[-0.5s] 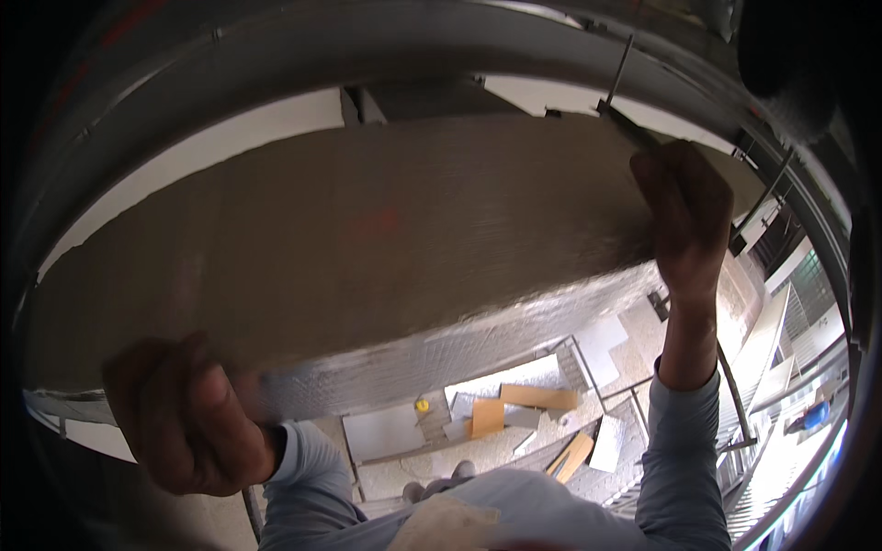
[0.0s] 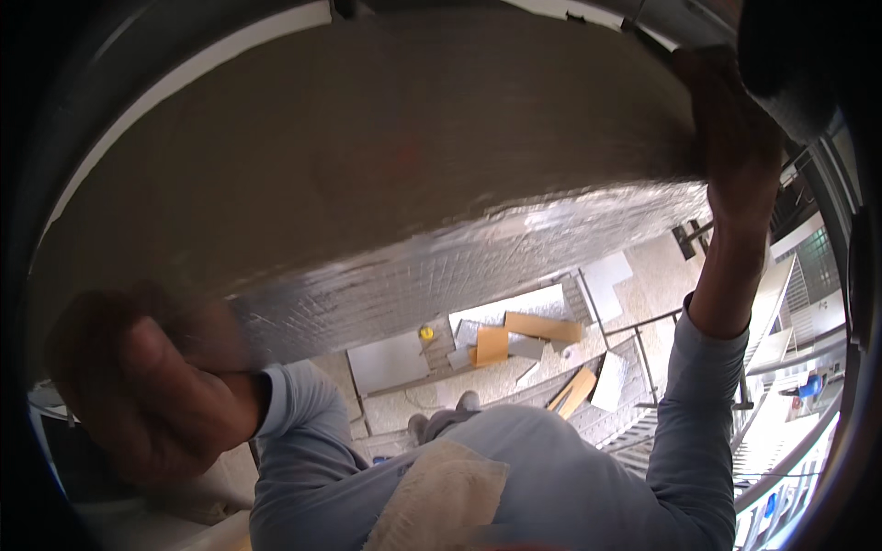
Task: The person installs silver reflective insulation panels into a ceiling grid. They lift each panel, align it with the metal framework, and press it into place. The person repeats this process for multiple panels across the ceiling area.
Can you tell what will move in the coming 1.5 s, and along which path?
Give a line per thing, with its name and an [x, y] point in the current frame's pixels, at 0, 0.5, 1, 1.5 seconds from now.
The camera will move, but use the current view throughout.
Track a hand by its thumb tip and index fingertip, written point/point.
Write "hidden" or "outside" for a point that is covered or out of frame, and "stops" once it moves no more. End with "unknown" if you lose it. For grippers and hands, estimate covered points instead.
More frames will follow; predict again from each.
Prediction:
silver foil insulation panel: [407, 186] [407, 215] [392, 195] [390, 183]
left hand: [125, 328]/[129, 293] [108, 336]/[112, 296] [142, 317]/[120, 290] [138, 324]/[142, 288]
right hand: [684, 75]/[679, 57] [696, 84]/[685, 54] [662, 89]/[649, 66] [647, 71]/[652, 85]

